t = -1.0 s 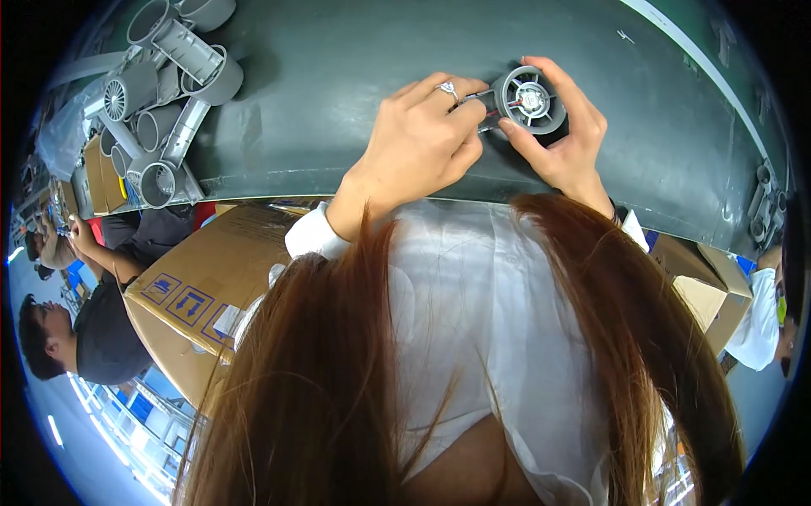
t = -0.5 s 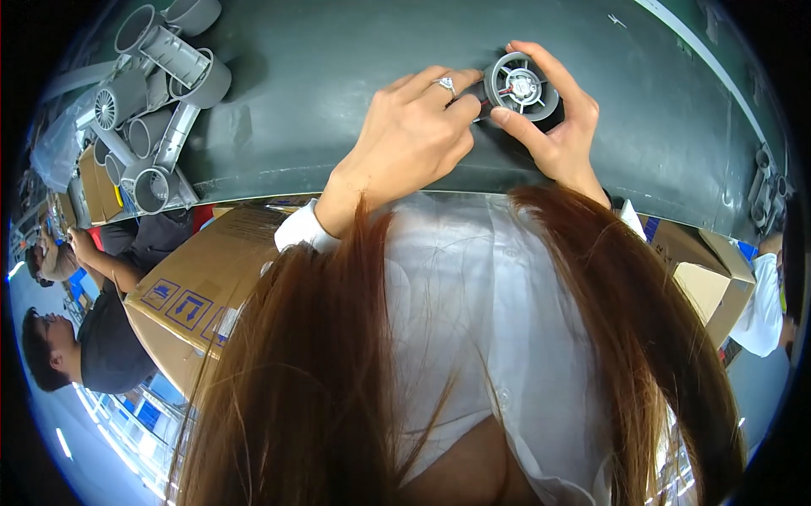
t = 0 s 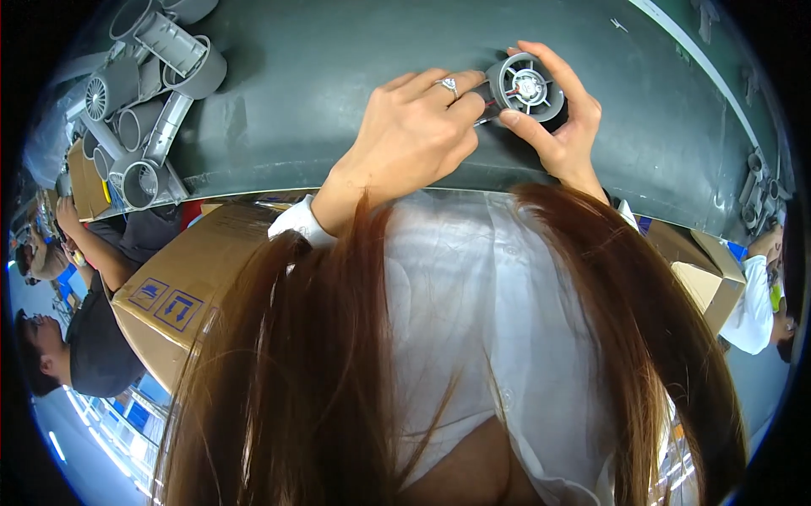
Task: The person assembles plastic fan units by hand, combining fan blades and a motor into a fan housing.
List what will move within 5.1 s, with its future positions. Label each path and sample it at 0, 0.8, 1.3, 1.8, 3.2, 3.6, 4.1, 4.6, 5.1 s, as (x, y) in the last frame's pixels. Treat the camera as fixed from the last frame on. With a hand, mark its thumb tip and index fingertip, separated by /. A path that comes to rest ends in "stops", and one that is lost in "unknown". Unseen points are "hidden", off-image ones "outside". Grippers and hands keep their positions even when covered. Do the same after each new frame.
grey fan housing with motor and wires: (520, 90) (559, 116) (566, 129) (560, 135) (551, 138) (547, 133) (544, 139) (540, 147) (540, 160)
left hand: (461, 113)/(464, 110) (485, 135)/(483, 130) (496, 131)/(490, 133) (491, 144)/(487, 137) (466, 113)/(469, 120) (474, 121)/(483, 120) (475, 140)/(478, 128) (468, 145)/(467, 146) (472, 149)/(471, 156)
right hand: (503, 106)/(525, 47) (521, 135)/(582, 55) (502, 156)/(595, 66) (505, 173)/(592, 88) (495, 182)/(598, 86) (492, 171)/(592, 78) (480, 174)/(587, 86) (481, 183)/(579, 91) (483, 216)/(570, 101)

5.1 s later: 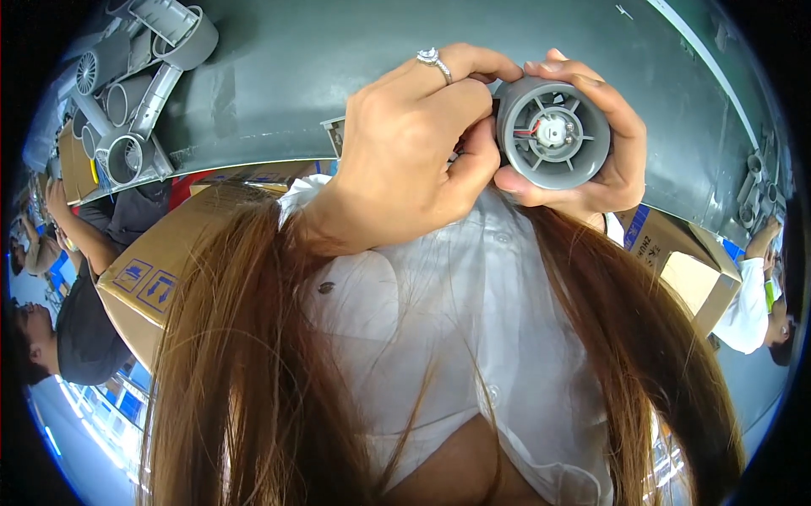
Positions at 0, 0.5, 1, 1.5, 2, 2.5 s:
grey fan housing with motor and wires: (542, 130) (560, 140) (577, 139) (573, 108) (560, 52) outside
left hand: (469, 117)/(468, 124) (480, 120)/(476, 130) (489, 114)/(482, 124) (481, 97)/(476, 88) (434, 62)/(449, 52) outside
right hand: (480, 189)/(576, 69) (489, 200)/(604, 84) (496, 187)/(627, 87) (526, 162)/(616, 61) (531, 94)/(589, 7) (544, 16)/outside

